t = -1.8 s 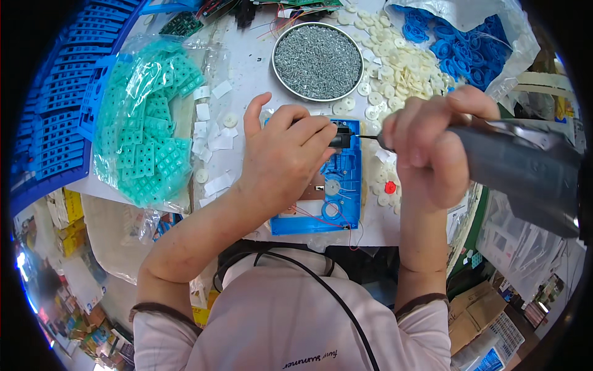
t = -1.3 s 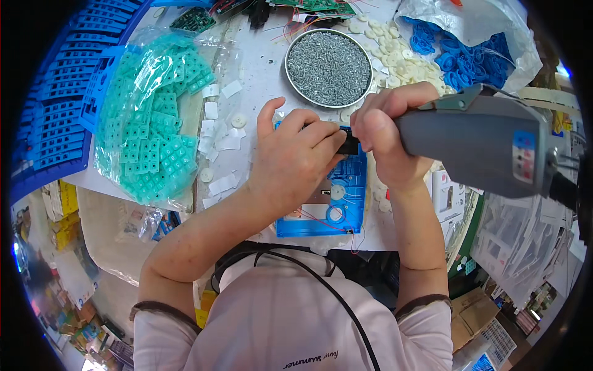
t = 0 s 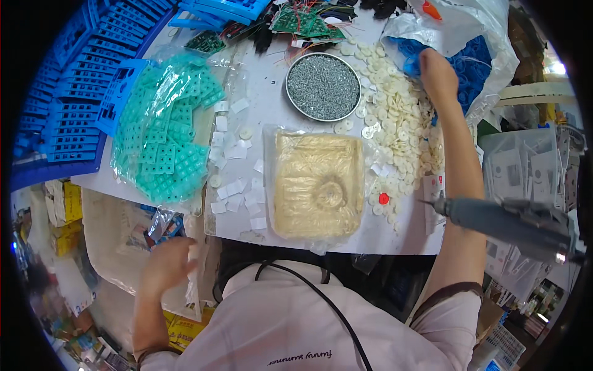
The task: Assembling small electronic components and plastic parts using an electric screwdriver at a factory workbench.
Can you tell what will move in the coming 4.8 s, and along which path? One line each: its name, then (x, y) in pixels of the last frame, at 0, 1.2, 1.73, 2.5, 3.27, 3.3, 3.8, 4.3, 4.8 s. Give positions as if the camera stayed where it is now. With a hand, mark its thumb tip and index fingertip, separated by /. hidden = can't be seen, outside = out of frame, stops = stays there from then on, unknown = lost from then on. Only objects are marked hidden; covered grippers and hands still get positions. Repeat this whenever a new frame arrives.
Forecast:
blue plastic panel housing: (232, 7) (232, 7) outside (198, 84) (318, 161) (317, 179) (292, 177) (289, 183) (286, 186)
white printed faceplate: (433, 199) (433, 199) (433, 199) (438, 201) (332, 203) (320, 198) (282, 209) (277, 206) (272, 210)
left hand: (191, 263)/(189, 247) (300, 227)/(313, 196) outside (140, 95)/(149, 74) (282, 207)/(289, 175) (286, 208)/(286, 175) (250, 200)/(235, 153) (246, 201)/(217, 147) (247, 213)/(215, 163)
right hand: (423, 56)/(424, 55) (339, 232)/(339, 207) (334, 227)/(334, 209) (439, 209)/(457, 197) (342, 233)/(369, 192) (330, 226)/(360, 185) (326, 210)/(325, 170) (302, 236)/(305, 189) (298, 238)/(300, 195)

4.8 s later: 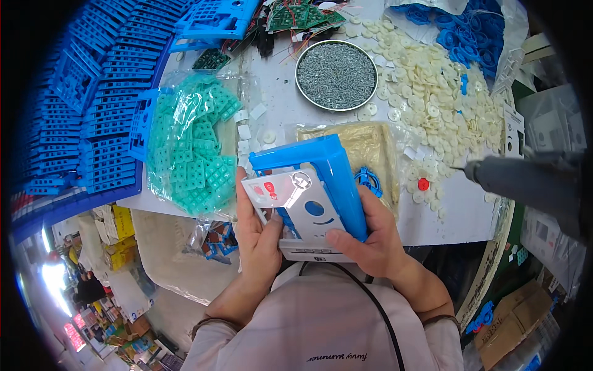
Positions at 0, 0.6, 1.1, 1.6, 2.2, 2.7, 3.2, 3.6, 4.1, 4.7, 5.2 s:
blue plastic panel housing: (310, 185) (305, 196) (311, 184) (306, 180) (345, 196) (357, 171) (342, 213) (353, 176) (348, 178) stops
white printed faceplate: (296, 211) (293, 223) (305, 200) (298, 195) (336, 215) (350, 191) (337, 177) (351, 142) (343, 146) (347, 144) (343, 145)
left hand: (279, 215)/(243, 171) (280, 231)/(244, 184) (264, 199)/(271, 182) (261, 202)/(262, 176) (275, 194)/(297, 185) (293, 203)/(292, 194) (300, 212)/(318, 200) (312, 180)/(300, 141) (315, 183)/(303, 151) (320, 182)/(309, 167) (318, 216)/(314, 170)
right hand: (326, 238)/(327, 193) (330, 238)/(323, 198) (339, 224)/(333, 175) (345, 235)/(336, 192) (367, 248)/(361, 216) (378, 231)/(375, 192) (403, 210)/(413, 164) (385, 188)/(395, 147) (383, 183)/(377, 162) stops

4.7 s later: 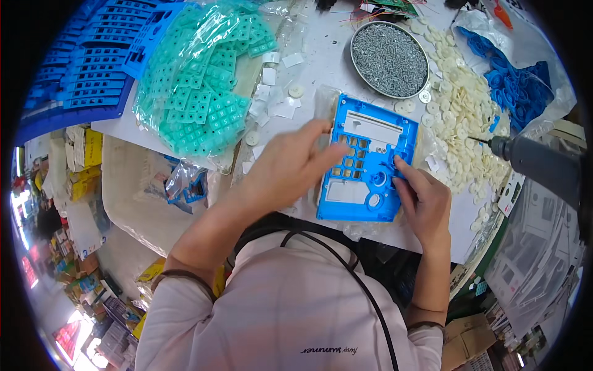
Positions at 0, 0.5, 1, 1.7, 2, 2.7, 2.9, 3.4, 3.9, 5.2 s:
gray electric screwdriver: (547, 167) (547, 167) (547, 167) (547, 167) (547, 167) (547, 167) (547, 167) (547, 167) (547, 167) (536, 235)
blue plastic panel housing: (368, 160) (367, 162) (367, 159) (370, 159) (372, 159) (374, 160) (372, 159) (371, 157) (369, 156) (372, 185)
small white plastic disc: hidden hidden hidden hidden (413, 169) (388, 187) (384, 179) stops
left hand: (341, 157)/(329, 137) (323, 191)/(336, 142) (350, 205)/(374, 186) (352, 202)/(378, 186) (370, 202)/(377, 198) (363, 200)/(371, 185) (354, 194)/(372, 177) (352, 191)/(377, 181) (348, 192)/(376, 181) (408, 148)/(403, 137)
right hand: (397, 181)/(397, 159) (398, 180)/(398, 159) (425, 200)/(428, 178) (428, 121)/(432, 110) (405, 180)/(417, 168) (388, 192)/(396, 197) (383, 183)/(392, 191) (384, 181)/(394, 190) (385, 180)/(397, 188) (515, 225)/(534, 180)

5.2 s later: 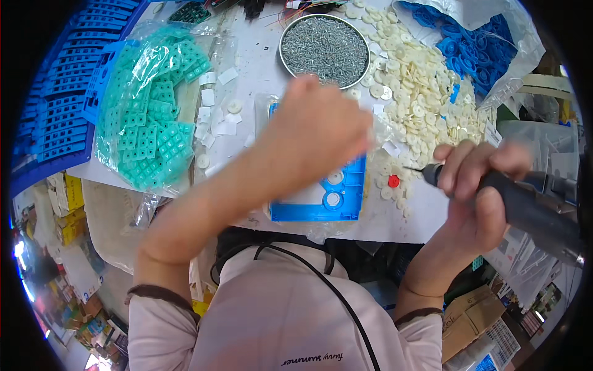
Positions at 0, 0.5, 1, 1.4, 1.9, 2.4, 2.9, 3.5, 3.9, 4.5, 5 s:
gray electric screwdriver: (519, 206) (471, 279) (479, 257) (474, 258) (462, 248) (440, 239) (467, 236) (529, 171) (532, 183) (518, 184) (518, 184)
blue plastic panel housing: (324, 185) (324, 185) (318, 160) (318, 161) (318, 160) (321, 157) (321, 158) (318, 161) stops
green rubber keypad: hidden hidden hidden hidden hidden hidden hidden hidden (207, 50) (305, 164) (295, 164)
left hand: (357, 140)/(349, 129) (338, 207)/(343, 201) (327, 219)/(336, 186) (320, 218)/(334, 183) (319, 214)/(333, 186) (322, 206)/(329, 191) (310, 205)/(327, 186) (189, 90)/(189, 78) (191, 57)/(191, 53) (264, 194)/(266, 171) (268, 197)/(277, 182)
right hand: (484, 205)/(503, 147) (427, 298)/(458, 251) (448, 273)/(469, 232) (445, 275)/(465, 233) (421, 256)/(441, 208) (356, 216)/(380, 189) (414, 239)/(432, 188) (504, 157)/(528, 131) (515, 202)/(549, 190) (311, 163)/(306, 144) (300, 154)/(294, 139)

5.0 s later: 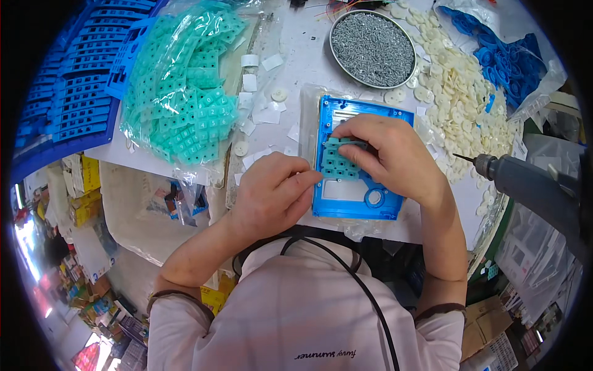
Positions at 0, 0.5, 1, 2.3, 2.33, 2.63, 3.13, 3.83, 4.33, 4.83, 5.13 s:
green rubber keypad: (340, 160) (332, 161) (330, 160) (339, 154) (338, 153) (338, 152) (334, 148) (337, 157) stops
left hand: (307, 190)/(320, 176) (308, 189)/(324, 176) (308, 187)/(324, 174) (294, 186)/(321, 172) (294, 186)/(321, 172) (298, 185)/(320, 171) (299, 170)/(317, 145) outside outside outside unknown
right hand: (345, 150)/(340, 134) (328, 216)/(331, 156) (329, 223)/(332, 153) (340, 229)/(339, 169) (339, 229)/(339, 168) (337, 228)/(338, 162) (328, 224)/(326, 162) (344, 243)/(345, 204) (355, 244)/(356, 218) (355, 239)/(356, 218) (374, 226)/(379, 206)

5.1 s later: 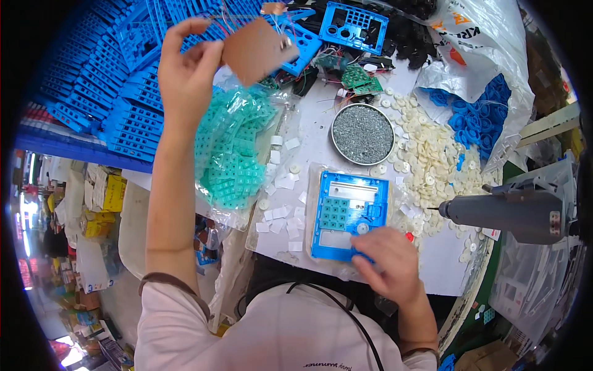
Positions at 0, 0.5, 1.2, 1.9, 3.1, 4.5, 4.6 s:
brown circuit board with wires: (258, 51) (258, 188) (254, 191) (253, 205) (347, 289) (340, 215) (341, 214)
left hand: (218, 44)/(204, 24) (228, 192)/(223, 167) (253, 207)/(266, 199) (251, 221)/(267, 208) (331, 299)/(340, 291) (314, 299)/(330, 259) (313, 299)/(329, 257)
right hand: (354, 261)/(355, 244) (292, 196)/(289, 184) (345, 198)/(336, 197) (324, 186)/(318, 190) (351, 305)/(358, 271) (333, 214)/(341, 193) (333, 212)/(341, 191)

